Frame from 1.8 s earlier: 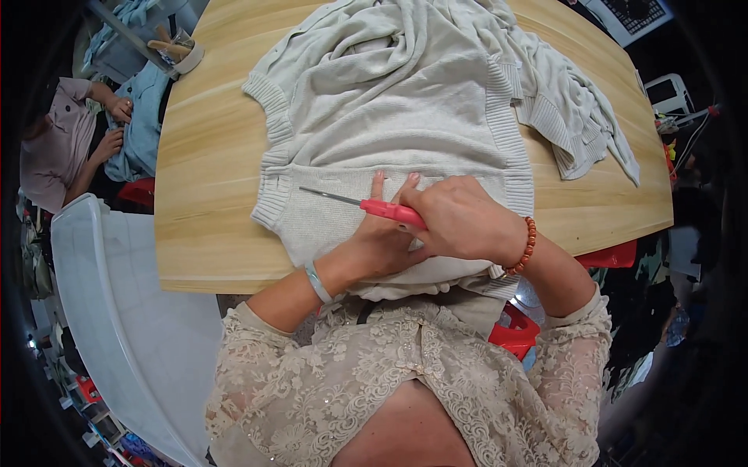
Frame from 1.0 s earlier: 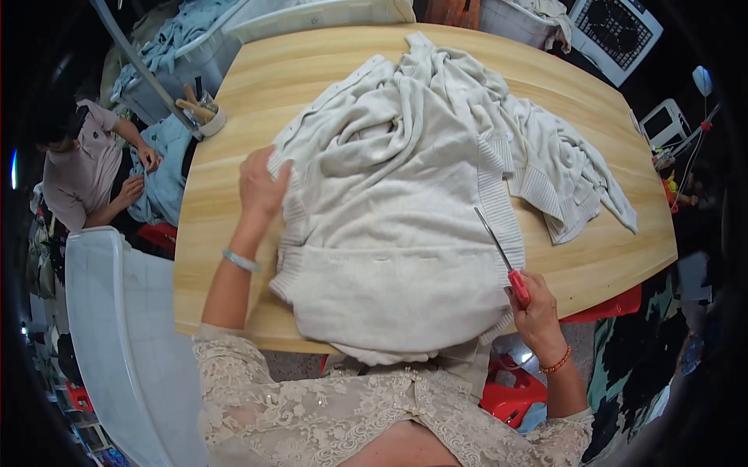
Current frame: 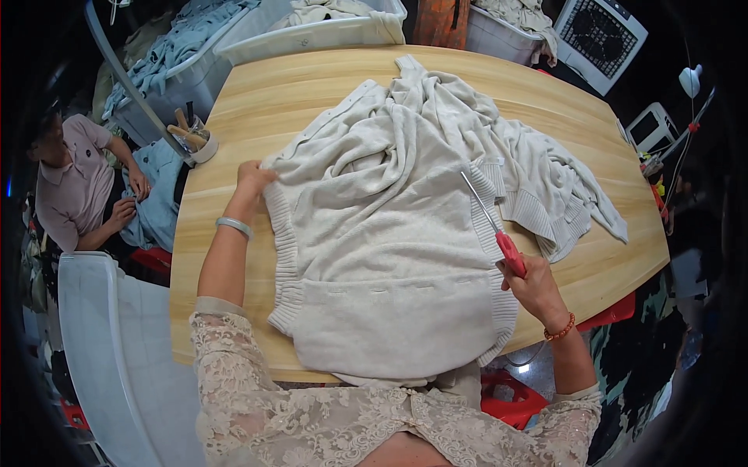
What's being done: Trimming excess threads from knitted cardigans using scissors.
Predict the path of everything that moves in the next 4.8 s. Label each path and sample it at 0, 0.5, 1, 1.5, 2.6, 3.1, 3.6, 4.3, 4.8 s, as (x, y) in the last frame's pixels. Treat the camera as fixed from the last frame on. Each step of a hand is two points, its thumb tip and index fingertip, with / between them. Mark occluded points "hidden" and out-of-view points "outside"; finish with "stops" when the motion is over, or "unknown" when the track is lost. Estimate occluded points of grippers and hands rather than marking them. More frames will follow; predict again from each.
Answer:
red-handled tool with long metal tip: (504, 242) (450, 209) (323, 207) (580, 269) (430, 355) (445, 358) (464, 362) (491, 366) (515, 368)
cream knitted cardigan: (386, 245) (400, 271) (399, 275) (420, 280) (408, 289) (418, 280) (412, 278) (412, 265) (397, 263)
left hand: (279, 172)/(275, 167) (393, 343)/(400, 337) (385, 339)/(396, 331) (312, 314)/(326, 304) (362, 323)/(363, 300) (376, 316)/(381, 307) (405, 319)/(405, 311) (442, 319)/(446, 306) (479, 309)/(484, 298)
right hand: (501, 266)/(506, 273) (452, 249)/(461, 230) (344, 233)/(347, 222) (571, 289)/(576, 293) (447, 370)/(445, 352) (460, 374)/(461, 358) (476, 379)/(484, 366) (497, 386)/(502, 372) (516, 387)/(524, 374)

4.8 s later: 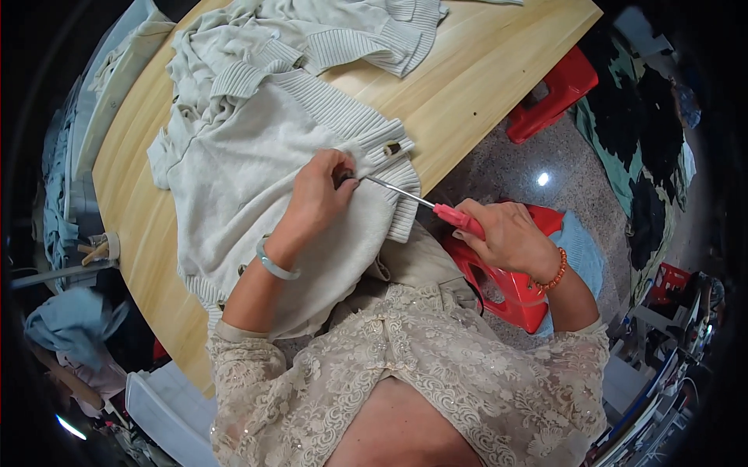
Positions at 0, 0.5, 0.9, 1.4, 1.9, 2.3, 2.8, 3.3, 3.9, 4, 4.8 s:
red-handled tool with long metal tip: (445, 212) (467, 200) (480, 200) (469, 161) (401, 156) (284, 79) (282, 51) (340, 72) (365, 54) (369, 46) outside
cream knitted cardigan: (280, 193) (282, 190) (281, 188) (299, 187) (299, 187) (271, 205) (240, 207) (230, 209) stops
cream knitted cardigan: (228, 49) (228, 49) (228, 49) (237, 41) (230, 38) (222, 46) (233, 45) (254, 60) (253, 63) (249, 63) (221, 95)
left hand: (352, 179)/(348, 165) (392, 154)/(394, 132) (399, 162)/(399, 151) (261, 50)/(233, 51) (297, 54)/(271, 24) (266, 170)/(241, 133) (196, 166)/(176, 149) (229, 71)/(218, 53) (200, 48)/(203, 37) (196, 45)/(199, 32) (123, 66)/(132, 42)
right hand: (462, 235)/(463, 213) (476, 220)/(478, 202) (489, 226)/(495, 207) (473, 178)/(472, 161) (401, 174)/(401, 155) (305, 86)/(297, 74) (308, 57)/(295, 46) (365, 73)/(346, 61) (380, 68)/(382, 62) (375, 66)/(383, 65) (324, 30)/(339, 14)

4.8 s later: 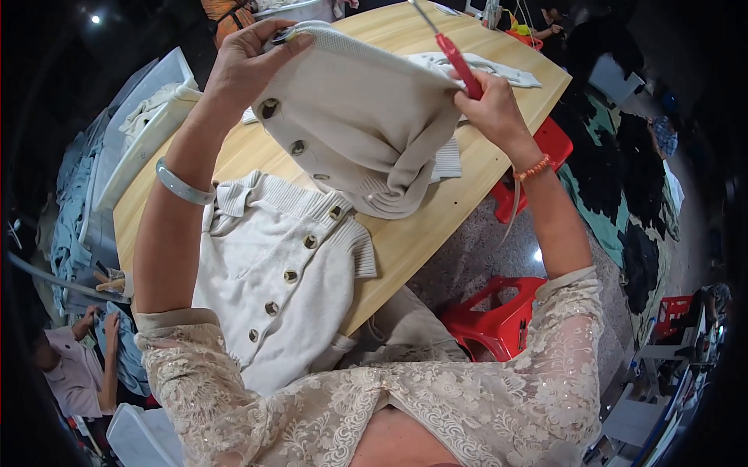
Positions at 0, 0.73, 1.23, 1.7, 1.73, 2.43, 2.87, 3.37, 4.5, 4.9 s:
red-handled tool with long metal tip: (448, 48) (342, 122) (465, 37) (432, 3) (437, 58) (426, 164) (398, 132) (445, 200) (417, 197) (405, 222)
cream knitted cardigan: (362, 123) (312, 153) (337, 107) (293, 102) (303, 117) (304, 222) (316, 221) (298, 270) (310, 265) (311, 275)
left hand: (311, 41)/(311, 32) (246, 89)/(259, 82) (216, 53)/(212, 44) (69, 108)/(72, 102) (69, 108)/(72, 102) (319, 243)/(304, 225) (255, 218)/(254, 212) (227, 349)/(227, 347) (213, 362)/(220, 362) (190, 358)/(195, 351)
right hand: (452, 94)/(456, 86) (375, 173)/(365, 156) (468, 69)/(479, 53) (439, 85)/(443, 52) (423, 124)/(420, 89) (435, 189)/(438, 178) (407, 163)/(416, 157) (454, 228)/(448, 221) (418, 237)/(422, 220) (423, 257)/(428, 236)

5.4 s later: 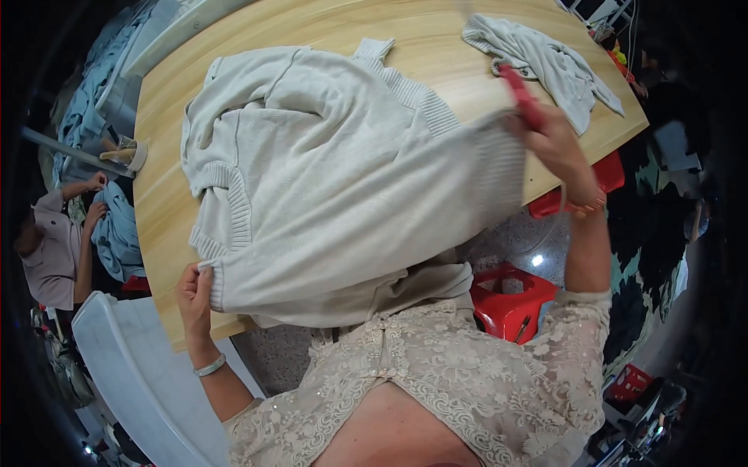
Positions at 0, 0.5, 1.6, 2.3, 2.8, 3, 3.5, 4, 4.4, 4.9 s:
red-handled tool with long metal tip: (512, 79) (505, 102) (514, 171) (337, 244) (430, 214) (430, 217) (318, 240) (398, 138) (431, 88) (377, 102)
cream knitted cardigan: (339, 193) (333, 174) (323, 173) (323, 173) (319, 183) (322, 178) (288, 178) (315, 172) (308, 164) (332, 179)
left hand: (207, 268)/(212, 267) (395, 214)/(400, 186) (456, 186)/(458, 157) (463, 187)/(466, 157) (422, 202)/(428, 174) (307, 240)/(302, 207) (214, 228)/(221, 215) (205, 160)/(202, 162) (321, 204)/(332, 183) (298, 264)/(309, 247)
right hand: (509, 123)/(511, 123) (516, 127)/(527, 115) (526, 195)/(533, 183) (379, 246)/(378, 227) (453, 228)/(434, 211) (452, 230)/(436, 216) (348, 245)/(338, 230) (399, 158)/(424, 159) (425, 116)/(438, 129) (394, 153)/(409, 114)

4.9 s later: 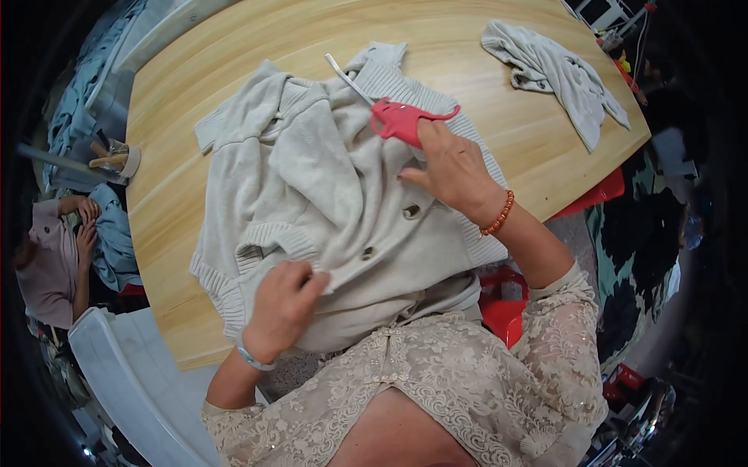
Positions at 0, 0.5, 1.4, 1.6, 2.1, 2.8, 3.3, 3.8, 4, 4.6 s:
red-handled tool with long metal tip: (392, 118) (452, 114) (413, 284) (365, 309) (430, 296) (452, 294) (462, 280) (487, 272) (497, 272) (505, 266)
cream knitted cardigan: (345, 204) (337, 216) (342, 231) (343, 230) (349, 225) (364, 223) (362, 223) (375, 220) (374, 214) (393, 212)
left hand: (309, 292)/(322, 276) (198, 284)/(201, 263) (273, 313)/(267, 306) (276, 314)/(271, 306) (323, 294)/(316, 278) (356, 283)/(354, 263) (355, 262)/(350, 246) (409, 253)/(403, 223) (405, 245)/(398, 226) (438, 235)/(445, 209)
right hand: (408, 174)/(425, 133) (471, 165)/(463, 137) (439, 290)/(429, 274) (397, 313)/(392, 297) (454, 307)/(443, 289) (472, 306)/(464, 290) (479, 297)/(476, 280) (504, 291)/(500, 273) (509, 293)/(509, 274) (516, 284)/(516, 267)

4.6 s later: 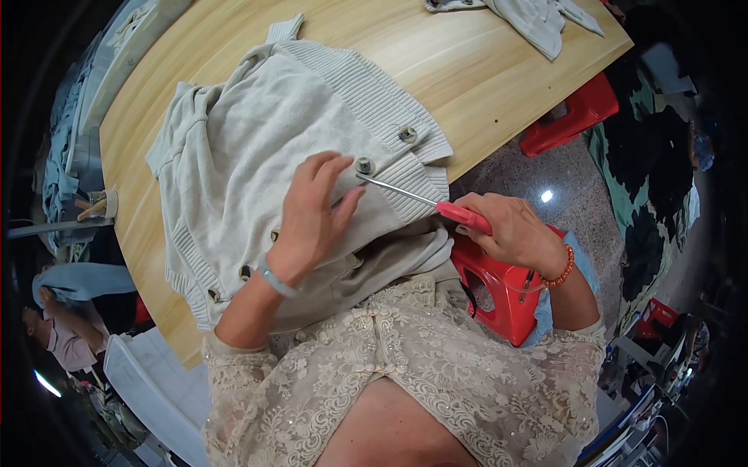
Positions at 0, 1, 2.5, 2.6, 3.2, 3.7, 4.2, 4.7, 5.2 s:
red-handled tool with long metal tip: (449, 210) (513, 175) (367, 144) (388, 156) (383, 3) (357, 90) (447, 105) (472, 106) (390, 137)
cream knitted cardigan: (292, 181) (292, 174) (275, 177) stops
cream knitted cardigan: hidden (471, 5) outside (294, 10) (358, 22) outside (359, 35) (357, 47) outside
left hand: (354, 191)/(349, 161) (423, 133)/(420, 121) (339, 137)/(315, 98) (332, 135)/(307, 98) (332, 141)/(308, 102) (289, 83)/(280, 64) (354, 61)/(351, 59) (389, 53)/(348, 37) outside
right hand: (468, 230)/(463, 209) (517, 200)/(520, 180) (403, 158)/(398, 147) (418, 167)/(409, 156) (387, 27)/(401, 22) (401, 131)/(389, 123) (456, 152)/(440, 133) (464, 155)/(448, 133) (419, 187)/(420, 185)

